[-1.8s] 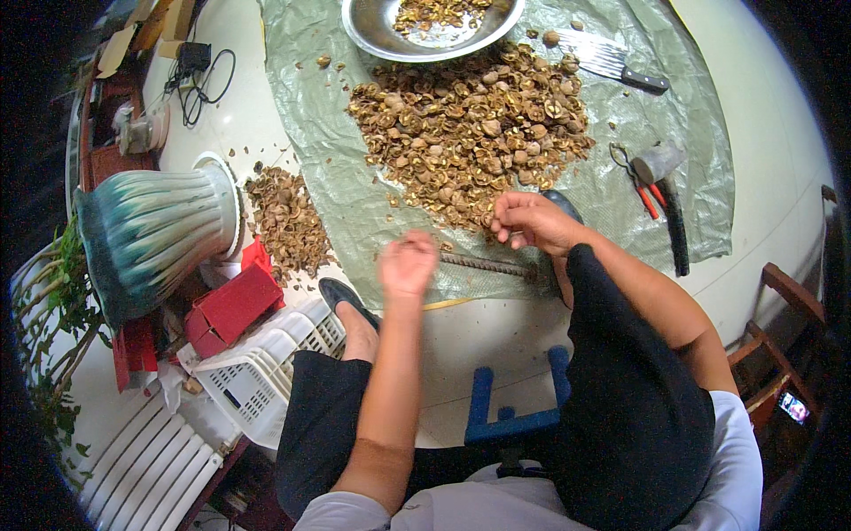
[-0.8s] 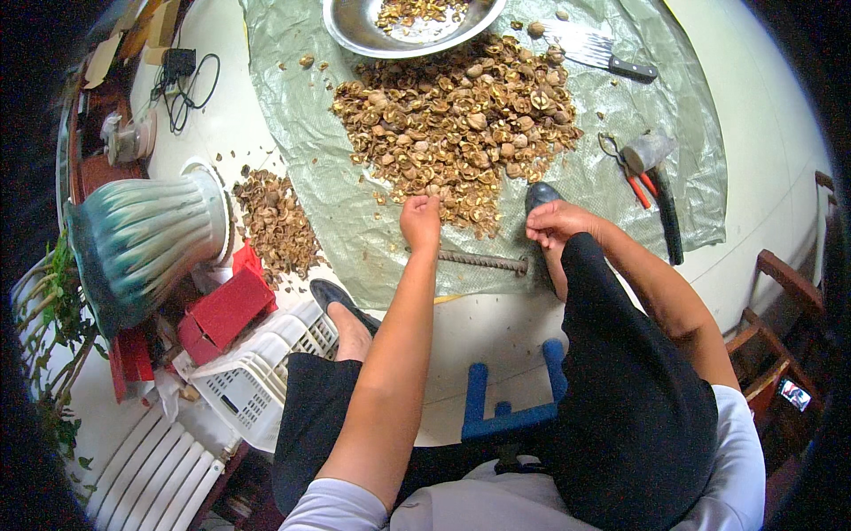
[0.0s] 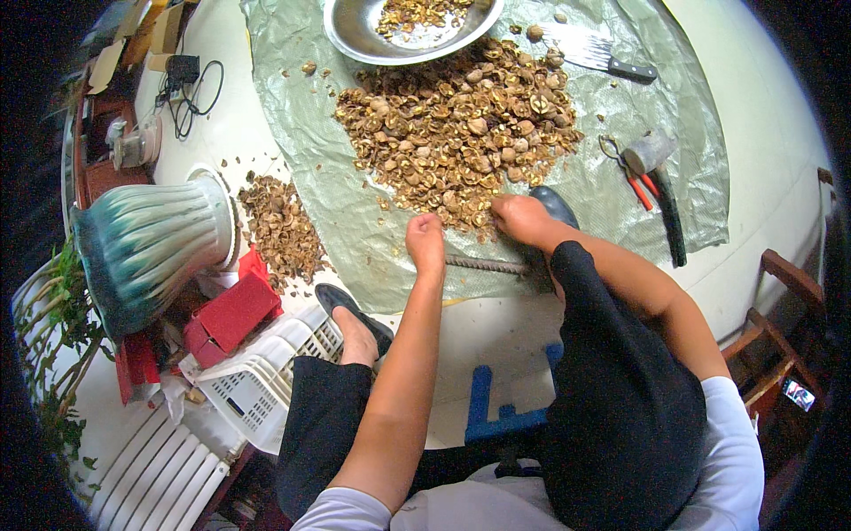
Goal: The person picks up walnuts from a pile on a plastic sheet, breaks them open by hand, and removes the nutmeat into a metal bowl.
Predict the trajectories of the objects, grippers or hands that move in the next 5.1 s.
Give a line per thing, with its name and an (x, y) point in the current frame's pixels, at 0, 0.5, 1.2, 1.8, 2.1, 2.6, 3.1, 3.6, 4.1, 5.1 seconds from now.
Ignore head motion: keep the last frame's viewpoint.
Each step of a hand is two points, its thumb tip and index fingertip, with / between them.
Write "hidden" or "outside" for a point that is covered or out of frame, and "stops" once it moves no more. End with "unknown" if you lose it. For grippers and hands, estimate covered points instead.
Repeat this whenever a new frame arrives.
small walnut shell fragment: hidden hidden hidden hidden hidden hidden hidden (459, 153) (472, 207) hidden
left hand: (434, 215)/(432, 215) (411, 163)/(406, 155) (455, 210)/(450, 203) (460, 181)/(454, 178) (458, 180)/(451, 174) (461, 167)/(455, 161) (302, 203)/(306, 196) (463, 166)/(461, 154) (468, 207)/(477, 190) (306, 224)/(310, 217)
right hand: (501, 217)/(501, 211) (504, 206)/(504, 206) (516, 253)/(517, 253) (512, 252)/(513, 250) (502, 223)/(500, 230) (496, 206)/(495, 217) (500, 223)/(494, 230) (500, 238)/(497, 249) (484, 197)/(491, 212) (498, 236)/(502, 248)

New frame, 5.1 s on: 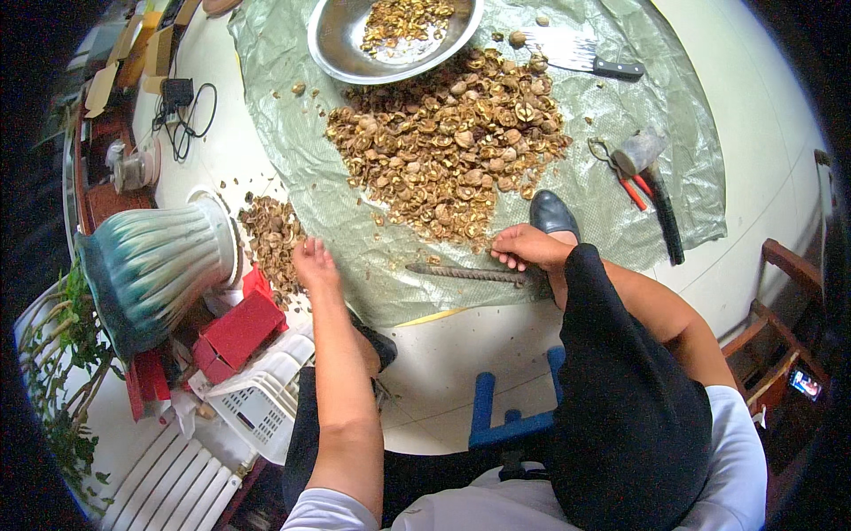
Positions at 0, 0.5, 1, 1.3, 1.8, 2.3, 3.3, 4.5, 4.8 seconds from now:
cracked walnut piece: hidden hidden hidden (476, 173) (479, 198) (472, 209) stops
left hand: (304, 242)/(307, 235) (472, 184)/(469, 170) (485, 191)/(484, 178) (478, 174)/(474, 169) (467, 197)/(468, 189) (469, 216)/(468, 190) (462, 219)/(476, 233) (453, 211)/(481, 228) (468, 210)/(484, 215)
right hand: (492, 245)/(496, 257) (494, 245)/(498, 257) (497, 234)/(499, 246) (498, 229)/(499, 240) (487, 196)/(482, 191) (482, 207)/(475, 207) (476, 207)/(460, 208) (479, 199)/(467, 209) (480, 202)/(471, 208)

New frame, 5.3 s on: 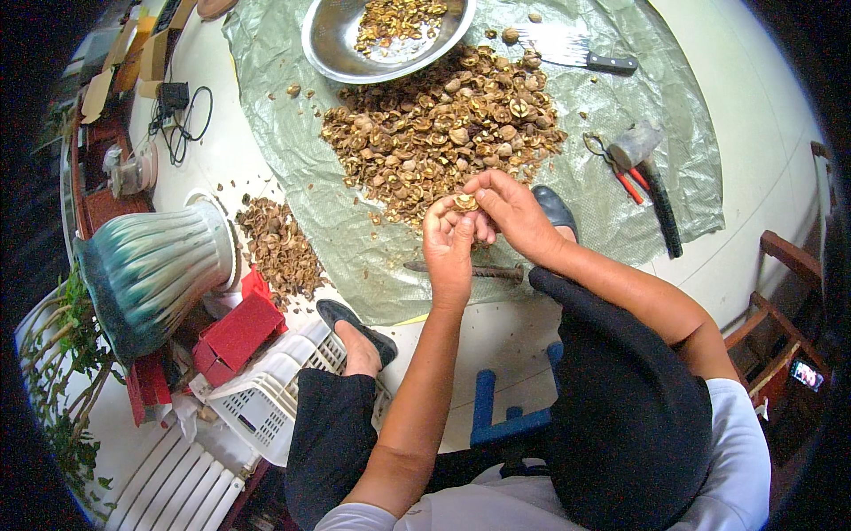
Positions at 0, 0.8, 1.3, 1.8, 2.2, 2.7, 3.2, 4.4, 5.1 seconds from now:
cracked walnut piece: (465, 203) (460, 211) (460, 218) (460, 218) (465, 222) (464, 216) (461, 224) (468, 230) (459, 221)
left hand: (469, 214)/(461, 198) (453, 217)/(453, 204) (446, 216)/(458, 210) (462, 223)/(472, 238) (454, 221)/(474, 239) (464, 219)/(466, 207) (466, 230)/(456, 205) (464, 239)/(457, 214) (452, 227)/(451, 217)
right hand: (478, 191)/(467, 196) (470, 219)/(474, 212) (474, 211)/(471, 204) (470, 212)/(469, 215) (475, 215)/(472, 215) (474, 205)/(476, 208) (467, 210)/(471, 223) (473, 227)/(463, 226) (467, 224)/(472, 220)

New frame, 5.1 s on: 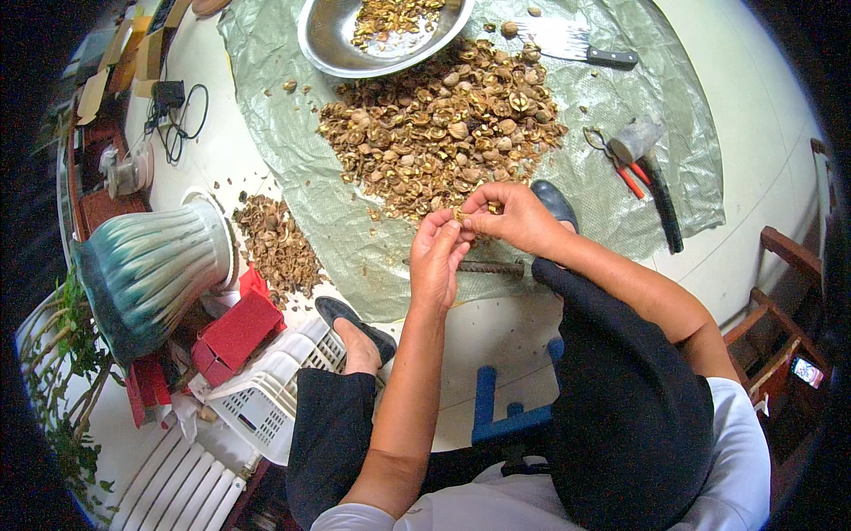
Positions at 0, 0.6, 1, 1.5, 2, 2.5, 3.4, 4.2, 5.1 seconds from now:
cracked walnut piece: (459, 216) (444, 221) (447, 223) (446, 224) (453, 232) (457, 239) (455, 227) (465, 231) (450, 237)
left hand: (452, 223)/(450, 212) (433, 225)/(440, 208) (437, 229)/(440, 209) (433, 223)/(444, 210) (436, 226)/(452, 219) (442, 228)/(453, 221) (455, 236)/(450, 215) (460, 239)/(461, 219) (443, 239)/(451, 223)
right hand: (467, 220)/(472, 215) (484, 190)/(475, 196) (464, 221)/(461, 215) (463, 232)/(459, 221) (467, 229)/(458, 219) (469, 240)/(461, 232) (472, 228)/(474, 224) (477, 229)/(481, 227) (485, 206)/(482, 215)

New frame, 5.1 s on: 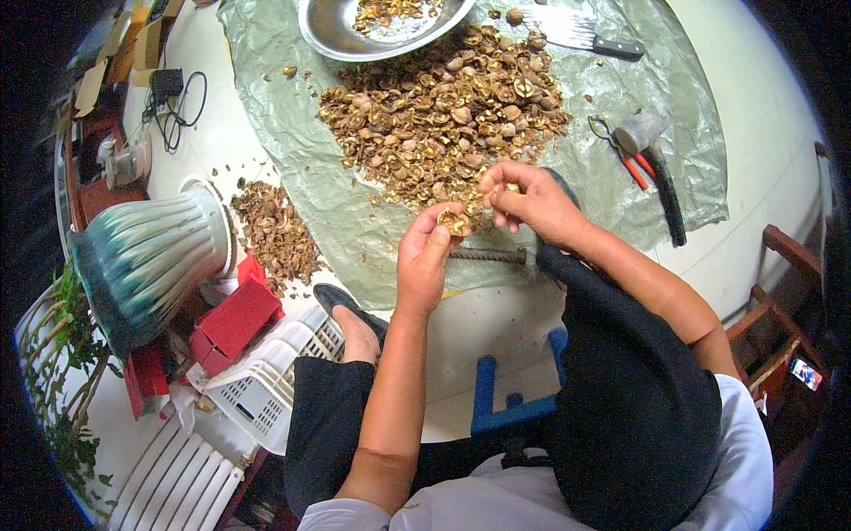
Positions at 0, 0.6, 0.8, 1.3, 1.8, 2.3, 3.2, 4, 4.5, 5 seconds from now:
ribbed metal rod: (472, 254) (472, 254) (472, 254) (472, 254) (472, 254) (433, 254) (403, 236) (436, 221) (436, 236) (450, 239)
cracked walnut piece: (453, 222) (459, 218) (463, 216) (465, 212) (438, 219) (381, 237) (396, 243) (403, 226) (402, 229) (444, 203)
left hand: (447, 224)/(455, 208) (452, 225)/(452, 198) (451, 220)/(453, 200) (455, 217)/(460, 206) (434, 225)/(441, 209) (383, 240)/(383, 238) (396, 239)/(400, 236) (403, 227)/(395, 229) (404, 219)/(402, 224) (437, 209)/(437, 207)
right hand: (490, 191)/(487, 200) (471, 221)/(474, 222) (477, 217)/(479, 211) (480, 209)/(476, 210) (506, 142)/(493, 146) (473, 264)/(477, 239) (455, 241)/(465, 226) (478, 231)/(487, 220) (472, 233)/(481, 220) (449, 192)/(439, 199)

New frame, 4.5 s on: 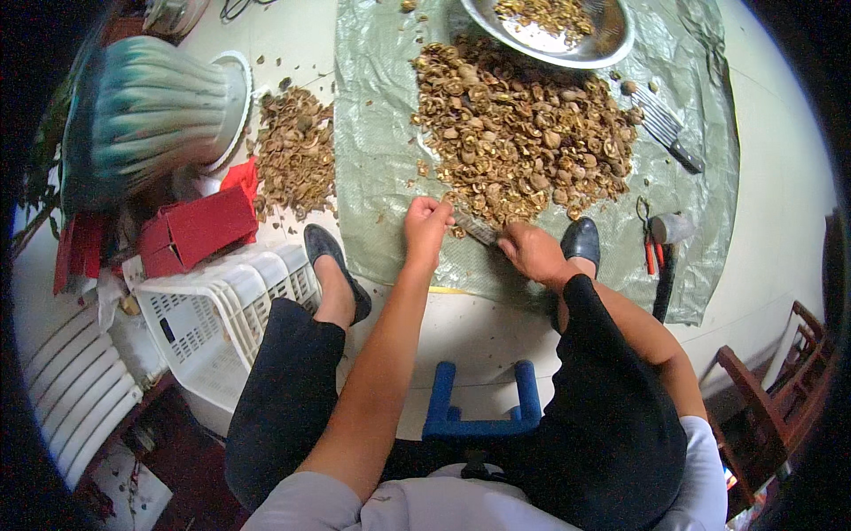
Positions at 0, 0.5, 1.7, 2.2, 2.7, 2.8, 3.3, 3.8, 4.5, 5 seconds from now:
ribbed metal rod: (481, 231) (524, 243) (524, 243) (499, 234) (523, 245) stops
cracked walnut piece: (440, 208) (512, 206) hidden hidden hidden hidden hidden hidden hidden hidden
cracked walnut: hidden hidden hidden hidden hidden hidden hidden (534, 183) (533, 211) (531, 225)
left hand: (448, 200)/(442, 204) (506, 208)/(503, 206) (413, 184)/(419, 191) (386, 121)/(385, 118) (498, 167)/(492, 153) (509, 181)/(509, 167) (502, 190)/(495, 176) (508, 214)/(504, 202) (531, 221)/(528, 193) (531, 239)/(534, 215)
right hand: (505, 243)/(515, 236) (522, 198)/(507, 200) (538, 228)/(532, 214) (522, 247)/(524, 245) (546, 224)/(539, 223) (547, 202)/(540, 195) (579, 196)/(580, 194) (541, 188)/(550, 182) (541, 227)/(549, 197) (541, 218)/(527, 224)

